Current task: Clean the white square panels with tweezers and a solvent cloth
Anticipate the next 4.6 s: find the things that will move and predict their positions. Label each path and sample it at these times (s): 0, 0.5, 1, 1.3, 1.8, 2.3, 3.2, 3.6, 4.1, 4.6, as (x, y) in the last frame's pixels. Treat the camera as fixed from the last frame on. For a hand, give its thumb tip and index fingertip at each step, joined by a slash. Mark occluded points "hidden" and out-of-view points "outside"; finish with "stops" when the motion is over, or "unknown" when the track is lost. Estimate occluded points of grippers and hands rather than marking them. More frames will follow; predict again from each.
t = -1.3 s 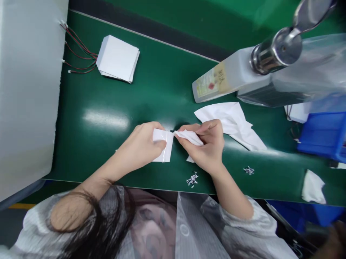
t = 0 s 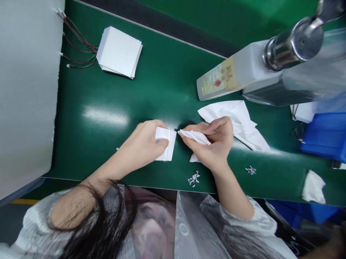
small white wiping cloth: (195, 138) (192, 146) (188, 154) (189, 155) (188, 161) (189, 161) (192, 159) (187, 160) (198, 136) (198, 136)
right hand: (182, 136)/(208, 133) (178, 143)/(202, 137) (175, 152)/(196, 143) (176, 155)/(197, 148) (174, 162)/(195, 159) (174, 162)/(195, 162) (175, 162)/(195, 160) (175, 163)/(192, 161) (179, 133)/(199, 134) (176, 132)/(192, 131)

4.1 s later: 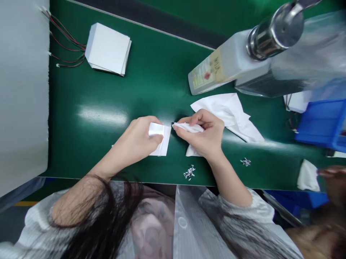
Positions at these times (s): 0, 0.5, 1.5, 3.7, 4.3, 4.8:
white square panel: (159, 140) (157, 140) hidden hidden (140, 169) (93, 47)
small white wiping cloth: (190, 131) (190, 131) outside outside outside outside

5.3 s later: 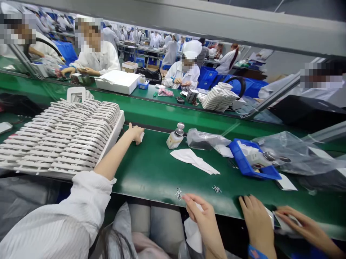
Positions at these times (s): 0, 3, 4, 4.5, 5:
stack of white panels with red wires: (139, 136) (150, 130) (151, 126) (163, 107) (169, 111)
small white wiping cloth: (192, 229) (206, 206) (206, 206) hidden hidden
left hand: (144, 137)/(144, 132) (153, 133)/(153, 129) (155, 127)/(154, 122) (165, 110)/(164, 107) (172, 113)/(172, 109)
right hand: (185, 195)/(180, 200) (195, 191)/(192, 194) (196, 191)/(192, 195) unknown

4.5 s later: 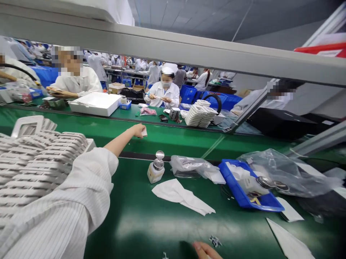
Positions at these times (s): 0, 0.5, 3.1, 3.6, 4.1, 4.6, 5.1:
stack of white panels with red wires: (143, 132) (150, 135) (131, 132) stops
small white wiping cloth: hidden hidden (197, 164) (210, 166) (218, 172) (215, 172) (223, 183)
clear plastic bag with a stack of gray sheets: (194, 168) (194, 168) (194, 168) (194, 168) (196, 157) (198, 157) (191, 159)
left hand: (145, 134)/(145, 131) (154, 136)/(154, 131) unknown

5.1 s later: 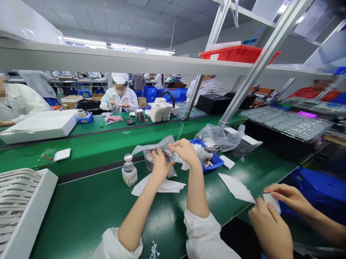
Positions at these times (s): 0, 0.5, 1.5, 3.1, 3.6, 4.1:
small white wiping cloth: (184, 164) (176, 171) (172, 174) stops
clear plastic bag with a stack of gray sheets: (157, 155) (149, 154) (151, 155) (150, 157) stops
yellowish tweezers: hidden hidden (231, 146) (223, 174) (178, 158) (176, 166)
left hand: (172, 159)/(166, 152) (166, 164)/(163, 160) (160, 166)/(156, 163) (157, 167)/(153, 163) (158, 173)/(152, 168) (157, 172)/(153, 168)
right hand: (269, 206)/(240, 186) (274, 206)/(244, 191) (245, 187)/(236, 183) (222, 175)/(220, 175) (178, 148)/(175, 155) (175, 155)/(170, 154)

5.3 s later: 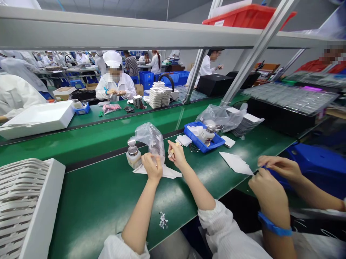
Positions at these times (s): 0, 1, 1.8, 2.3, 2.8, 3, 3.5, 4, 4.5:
yellowish tweezers: (172, 153) (185, 141) (187, 143) (178, 142) (176, 144) (178, 144) (181, 146) (178, 165) (179, 163)
left hand: (157, 154)/(152, 150) (152, 143)/(148, 142) (151, 139)/(151, 139) (154, 144)/(152, 143) (154, 154)/(152, 154) (162, 162)/(159, 162) (165, 167)/(163, 165) (162, 167)/(161, 166) (166, 170)/(164, 169)
right hand: (167, 142)/(164, 142) (188, 136)/(185, 136) (180, 137)/(179, 134) (176, 139)/(173, 138) (173, 140)/(174, 137) (175, 139)/(174, 138) (179, 139)/(177, 139) (174, 155)/(169, 161) (173, 156)/(170, 156)

